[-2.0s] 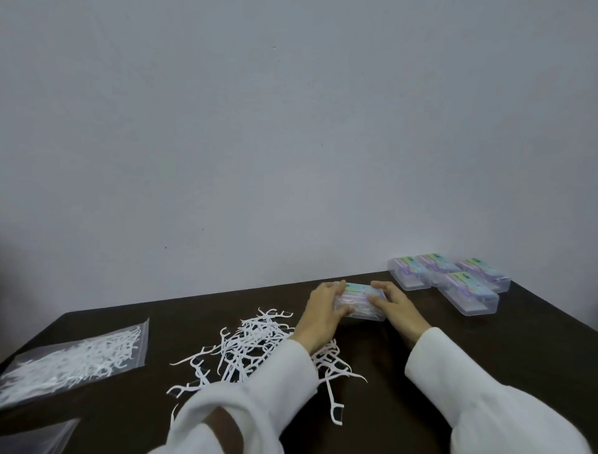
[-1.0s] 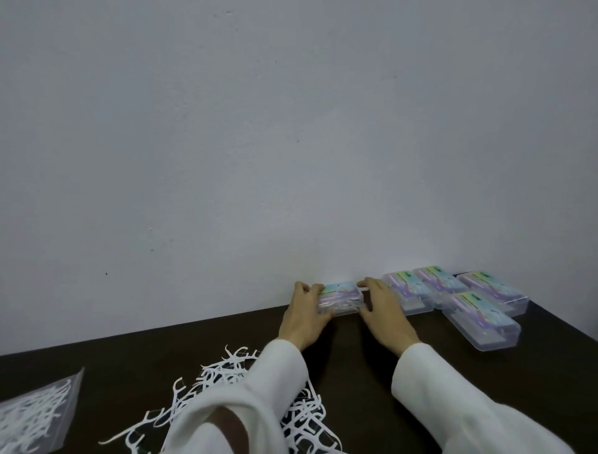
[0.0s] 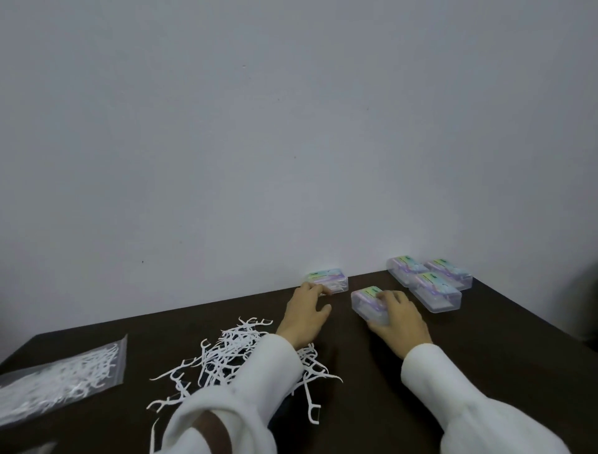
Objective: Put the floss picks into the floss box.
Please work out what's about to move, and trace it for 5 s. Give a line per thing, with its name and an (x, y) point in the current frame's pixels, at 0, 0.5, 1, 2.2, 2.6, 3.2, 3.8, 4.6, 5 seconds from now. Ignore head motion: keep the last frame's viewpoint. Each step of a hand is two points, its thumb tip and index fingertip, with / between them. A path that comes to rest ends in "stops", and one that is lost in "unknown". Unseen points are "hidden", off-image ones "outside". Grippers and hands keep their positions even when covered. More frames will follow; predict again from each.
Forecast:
clear hinged floss box: (371, 305) (329, 329) (304, 341) (370, 336) stops
bunch of white floss picks: hidden hidden hidden hidden hidden hidden (257, 384) (294, 337) (347, 311)
small bunch of white floss picks: hidden hidden hidden hidden hidden hidden (219, 397) (216, 353) (261, 313)
left hand: (329, 300)/(332, 288) (307, 331)/(309, 310) (275, 340)/(277, 325) (290, 336)/(290, 299) (251, 361)/(254, 329) (236, 423)/(232, 363) (225, 396)/(225, 377) (209, 359)/(213, 348) (255, 325)/(253, 317)
right hand: (365, 318)/(376, 290) (320, 342)/(322, 311) (291, 355)/(297, 319) (385, 360)/(379, 321) (336, 360)/(327, 339) (269, 382)/(265, 351) (258, 374)/(254, 370) (284, 344)/(280, 333) (342, 318)/(337, 305)

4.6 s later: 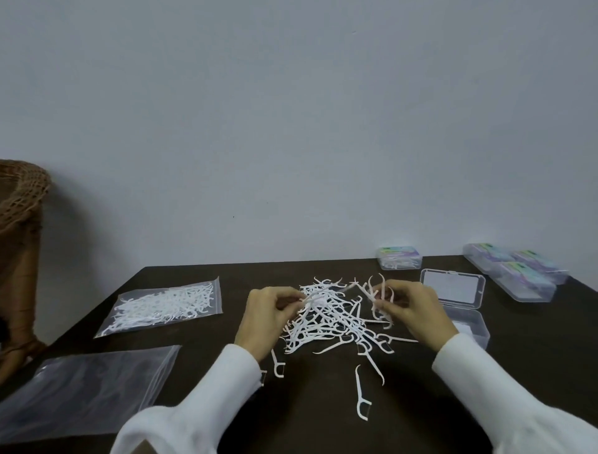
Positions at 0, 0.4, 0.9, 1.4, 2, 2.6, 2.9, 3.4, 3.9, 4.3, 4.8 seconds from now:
bunch of white floss picks: (377, 299) (435, 283) (466, 302) (437, 324) (445, 331) (445, 331) hidden hidden hidden hidden hidden
small bunch of white floss picks: (311, 299) (356, 270) (402, 271) (401, 272) (440, 279) (474, 308) (465, 325) hidden hidden hidden hidden
single white floss pick: hidden hidden (542, 375) (542, 375) (542, 375) (551, 378) (538, 349) (474, 322) hidden hidden hidden
left hand: (306, 302)/(308, 294) (349, 280)/(349, 273) (397, 279)/(398, 273) (396, 280)/(397, 274) (431, 286)/(433, 279) (462, 303)/(465, 295) (452, 320)/(457, 302) (415, 307)/(424, 300) (394, 300)/(404, 299) (376, 298)/(387, 296) (314, 312)/(319, 300)
right hand: (372, 302)/(368, 291) (433, 286)/(428, 274) (466, 303)/(460, 299) (443, 322)/(433, 313) (505, 337)/(495, 335) (520, 375)/(527, 375) (509, 350)/(513, 350) (456, 314)/(452, 307) (462, 326)/(450, 320) (453, 313)/(442, 307) (389, 308)/(382, 305)

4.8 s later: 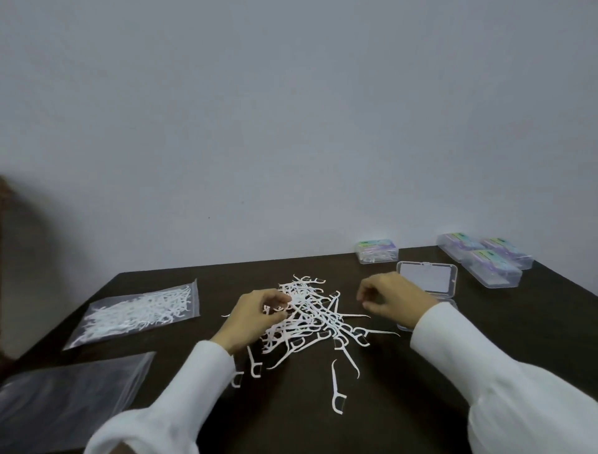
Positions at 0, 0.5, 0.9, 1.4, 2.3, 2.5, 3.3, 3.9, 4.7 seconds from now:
bunch of white floss picks: hidden hidden (300, 330) (322, 315) (406, 290) (424, 298) (429, 317) hidden hidden
small bunch of white floss picks: hidden hidden (264, 336) (284, 326) (332, 287) (364, 284) (412, 309) hidden hidden
single white floss pick: hidden hidden hidden hidden hidden hidden (491, 330) (468, 320) hidden
left hand: (288, 311)/(294, 298) (221, 362)/(246, 326) (271, 354)/(282, 316) (289, 331)/(292, 310) (327, 291)/(329, 284) (357, 285)/(360, 279) (416, 289)/(417, 283) (370, 289)/(377, 286) (316, 344)/(293, 296)
right hand: (362, 301)/(355, 299) (289, 329)/(286, 298) (303, 330)/(295, 320) (319, 326)/(314, 311) (415, 289)/(408, 279) (436, 296)/(427, 288) (464, 305)/(455, 302) (461, 320)/(460, 318) (336, 338)/(343, 303)

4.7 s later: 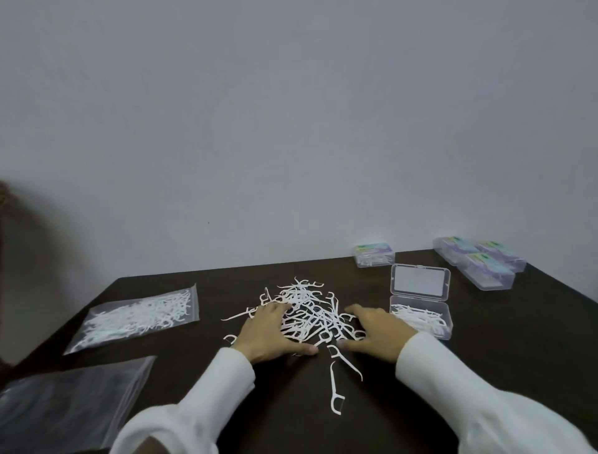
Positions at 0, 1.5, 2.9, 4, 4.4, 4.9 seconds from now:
bunch of white floss picks: (316, 328) (292, 332) (420, 286) (411, 311) (411, 312) (418, 315)
left hand: (316, 346)/(293, 300) (270, 326)/(274, 320) (406, 286)/(404, 283) (397, 307)/(405, 298) (405, 302)/(410, 296) (410, 304)/(418, 298)
right hand: (336, 340)/(343, 306) (316, 332)/(315, 330) (436, 299)/(429, 294) (429, 312)/(427, 310) (429, 310)/(423, 307) (431, 307)/(433, 309)

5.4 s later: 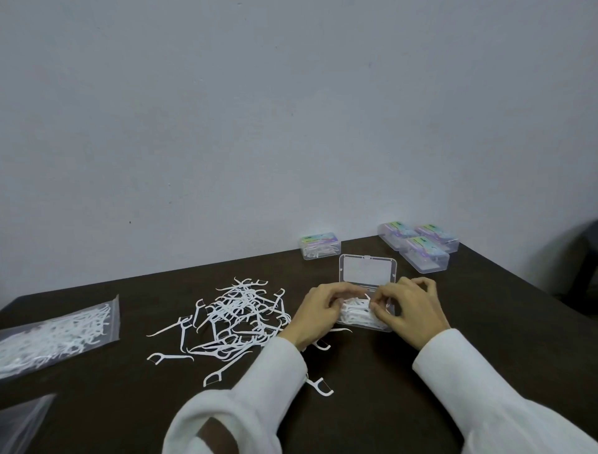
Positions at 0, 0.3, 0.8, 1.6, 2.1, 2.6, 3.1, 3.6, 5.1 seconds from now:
bunch of white floss picks: hidden hidden hidden hidden (240, 337) (232, 336) (233, 333) (236, 308) (357, 275)
left hand: (337, 301)/(365, 291) (347, 297)/(356, 282) (344, 298)/(357, 283) (253, 340)/(257, 309) (228, 344)/(225, 313) (218, 347)/(217, 325) (214, 336)/(218, 323) (212, 319)/(213, 310) (342, 287)/(350, 271)
right hand: (369, 299)/(371, 301) (362, 305)/(352, 301) (368, 307)/(356, 303) (289, 358)/(279, 325) (253, 341)/(237, 322) (245, 329)/(235, 313) (249, 324)/(245, 307) (262, 298)/(260, 294) (362, 286)/(360, 283)

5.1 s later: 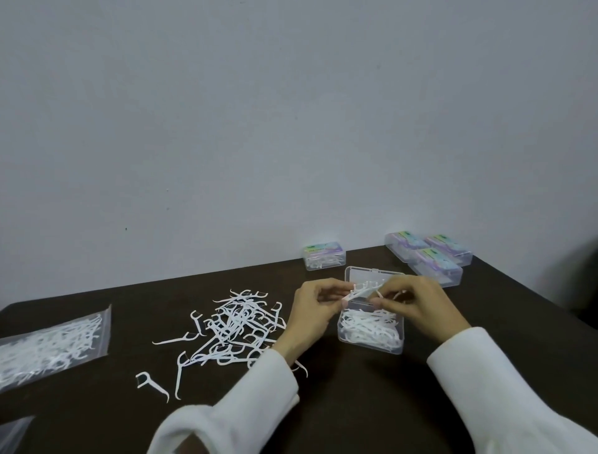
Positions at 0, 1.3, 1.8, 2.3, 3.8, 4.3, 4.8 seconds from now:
clear hinged floss box: (372, 314) (375, 312) (375, 312) (355, 300) stops
bunch of white floss picks: (363, 291) (382, 326) (380, 326) (372, 314) (352, 317) (350, 321) (350, 321)
left hand: (347, 302)/(356, 286) (362, 314)/(378, 295) (369, 311)/(373, 293) (359, 307)/(360, 295) (336, 303)/(347, 288) (342, 304)/(349, 299) (297, 305)/(311, 296)
right hand: (370, 303)/(367, 300) (388, 297)/(379, 289) (379, 303)/(382, 303) (387, 306)/(386, 305) (368, 314)/(364, 307) (365, 311)/(370, 311) (333, 321)/(333, 316)

